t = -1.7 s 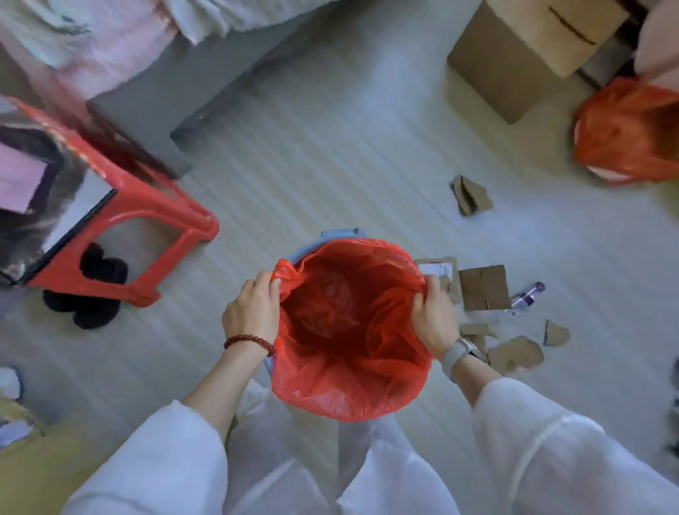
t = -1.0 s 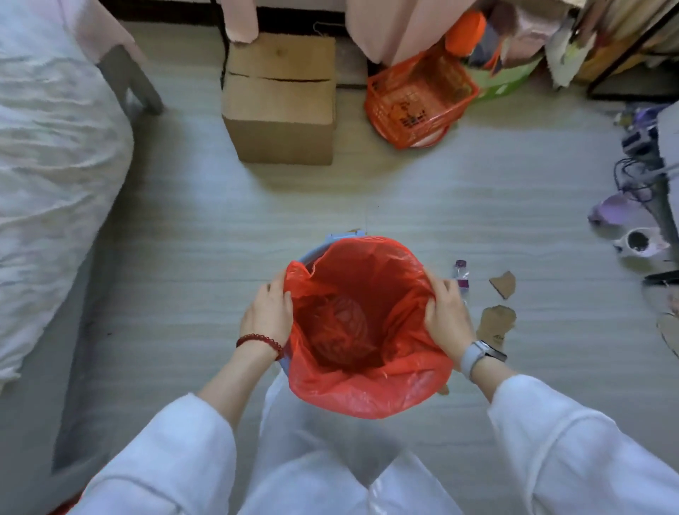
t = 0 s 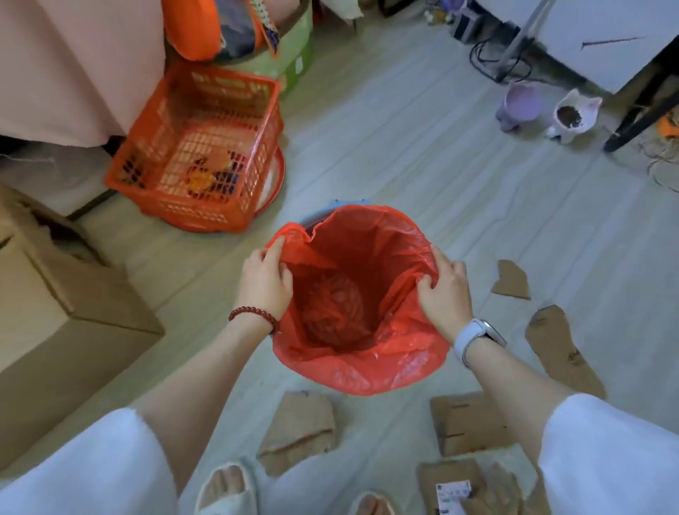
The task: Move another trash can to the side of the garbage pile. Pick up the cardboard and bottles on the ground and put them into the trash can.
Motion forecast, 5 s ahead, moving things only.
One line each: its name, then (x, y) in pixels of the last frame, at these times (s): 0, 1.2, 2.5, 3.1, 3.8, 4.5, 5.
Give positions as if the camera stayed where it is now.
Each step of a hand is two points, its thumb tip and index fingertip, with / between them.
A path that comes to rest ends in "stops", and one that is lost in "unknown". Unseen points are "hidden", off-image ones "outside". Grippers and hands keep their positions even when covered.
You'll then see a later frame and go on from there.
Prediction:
blue trash can with red liner: (356, 297) (352, 247) stops
folded torn cardboard piece: (298, 430) (292, 449) (455, 309) (356, 258) (356, 258) (356, 258) hidden
crumpled cardboard scrap: (499, 492) (499, 492) (518, 389) hidden hidden hidden hidden
slotted cardboard piece: (470, 423) (470, 423) (470, 423) (470, 423) (470, 423) (503, 402) (386, 203)
cardboard with white shipping label: (451, 491) (451, 491) (451, 491) (452, 500) (454, 511) (502, 491) (471, 285)
left hand: (277, 267)/(277, 236) (315, 438)/(338, 409) (457, 304)/(449, 281) (365, 246)/(357, 214) (430, 422)/(436, 395) (493, 386)/(494, 380) (352, 204)/(346, 189)
right hand: (428, 277)/(431, 242) (402, 420)/(394, 407) (560, 386)/(564, 369) (423, 257)/(428, 240) (443, 501)/(494, 490) (527, 487)/(528, 495) (510, 284)/(508, 291)

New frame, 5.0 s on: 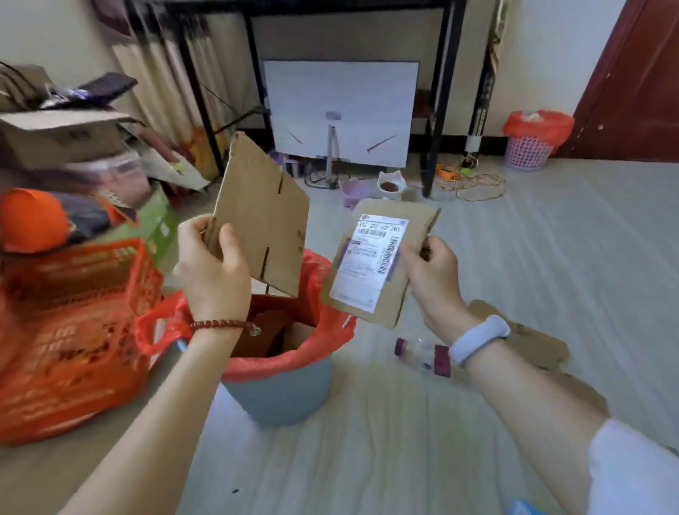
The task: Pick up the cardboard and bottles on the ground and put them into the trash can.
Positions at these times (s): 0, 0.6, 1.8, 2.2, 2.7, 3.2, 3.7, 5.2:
rounded folded cardboard piece: (581, 393) (581, 393) (581, 393) (575, 404) (482, 241) (247, 277) (264, 341) (264, 341)
triangular torn cardboard piece: (645, 483) (645, 483) (645, 483) (624, 485) (544, 280) (306, 285) (310, 326) (310, 326)
small blue and white card: (523, 508) (523, 508) (649, 479) (653, 474) (600, 271) (293, 228) hidden hidden
clear plastic bottle with purple cap: (435, 358) (435, 358) (435, 358) (435, 358) (435, 358) (435, 358) (435, 358) (414, 339)
long cardboard piece printed AM: (525, 340) (525, 340) (525, 340) (525, 340) (525, 340) (525, 340) (525, 340) (505, 331)
left hand: (228, 223)/(218, 217) (315, 335)/(323, 326) (558, 411)/(578, 387) (565, 409)/(559, 416) (463, 227)/(463, 208) (230, 255)/(235, 242) (290, 267)/(295, 260) (413, 370)/(408, 341)
right hand: (404, 244)/(406, 250) (382, 299)/(368, 295) (647, 483)/(645, 475) (647, 479)/(650, 454) (575, 291)/(583, 297) (322, 260)/(316, 251) (349, 239)/(347, 246) (468, 329)/(463, 293)

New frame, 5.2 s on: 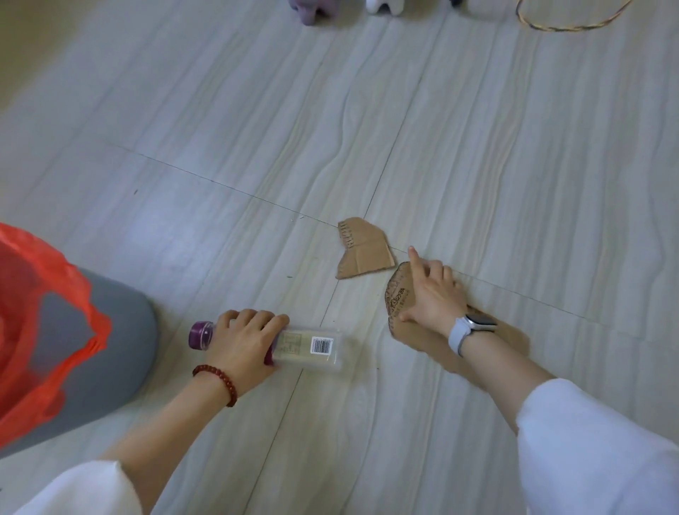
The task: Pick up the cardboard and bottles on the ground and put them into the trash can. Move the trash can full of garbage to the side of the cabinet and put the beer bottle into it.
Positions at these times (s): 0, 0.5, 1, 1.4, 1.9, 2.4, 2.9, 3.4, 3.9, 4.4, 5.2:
blue trash can with red liner: (58, 340) (58, 340) (58, 340) (58, 340) (58, 340) (58, 340) (58, 340) (58, 340) (20, 318) (17, 465) hidden
clear plastic bottle with purple cap: (274, 345) (250, 351) (231, 353) hidden hidden outside hidden hidden hidden hidden hidden
long cardboard piece printed AM: (451, 329) (377, 319) (347, 294) (198, 107) outside outside outside outside outside stops
small cardboard scrap: (363, 248) (350, 237) (358, 211) outside hidden hidden hidden hidden hidden hidden hidden
left hand: (278, 369)/(283, 326) (256, 375)/(268, 331) (266, 366)/(264, 307) (47, 104)/outside outside outside outside outside outside outside unknown
right hand: (395, 312)/(415, 249) (349, 256)/(358, 247) (376, 219)/(379, 228) outside unknown

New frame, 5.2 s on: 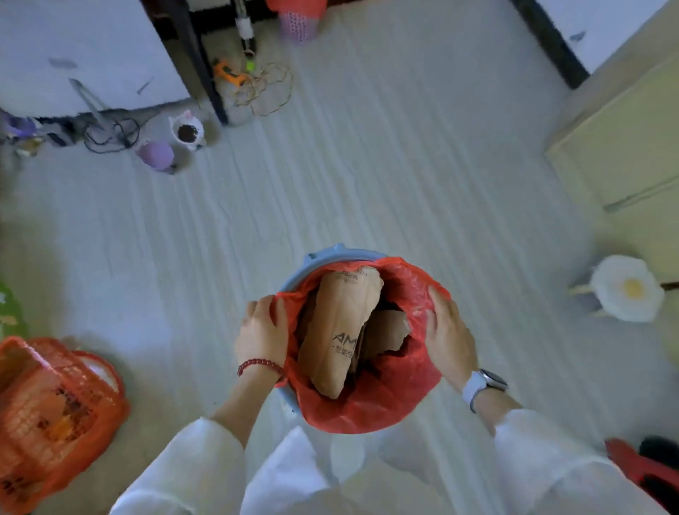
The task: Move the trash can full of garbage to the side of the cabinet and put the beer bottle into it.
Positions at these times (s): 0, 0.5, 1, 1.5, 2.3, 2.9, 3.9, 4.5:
blue trash can with red liner: (359, 340) (633, 370) outside outside outside outside stops
left hand: (280, 300)/(280, 300) (614, 284)/(602, 279) outside outside outside outside outside outside
right hand: (432, 310)/(433, 285) outside outside outside outside outside outside outside

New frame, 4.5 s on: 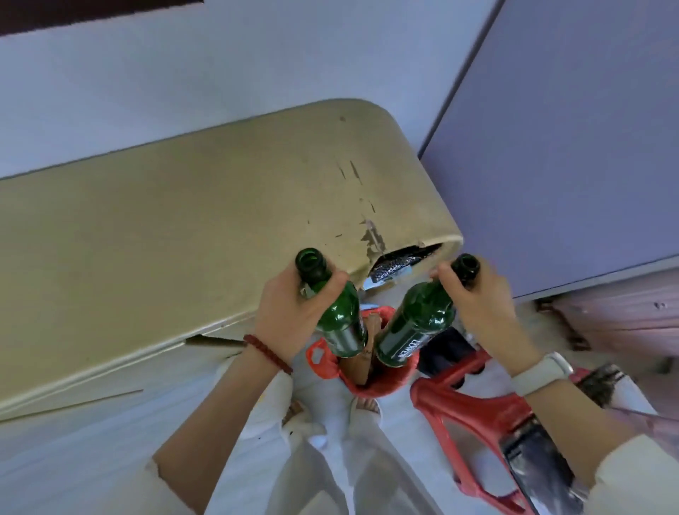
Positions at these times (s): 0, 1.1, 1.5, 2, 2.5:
green beer bottle: (335, 308) (366, 321) (370, 323) (362, 327) (362, 327)
green Löwen beer bottle: (420, 315) (391, 341) (384, 345) (381, 340) (381, 340)
left hand: (351, 275)/(340, 278) (373, 321)/(362, 312) (363, 318)/(364, 312) (337, 355)/(319, 339) (325, 331)/(324, 323)
right hand: (433, 263)/(441, 274) (393, 321)/(407, 324) (386, 324)/(398, 319) (394, 346)/(400, 327) (397, 326)/(393, 311)

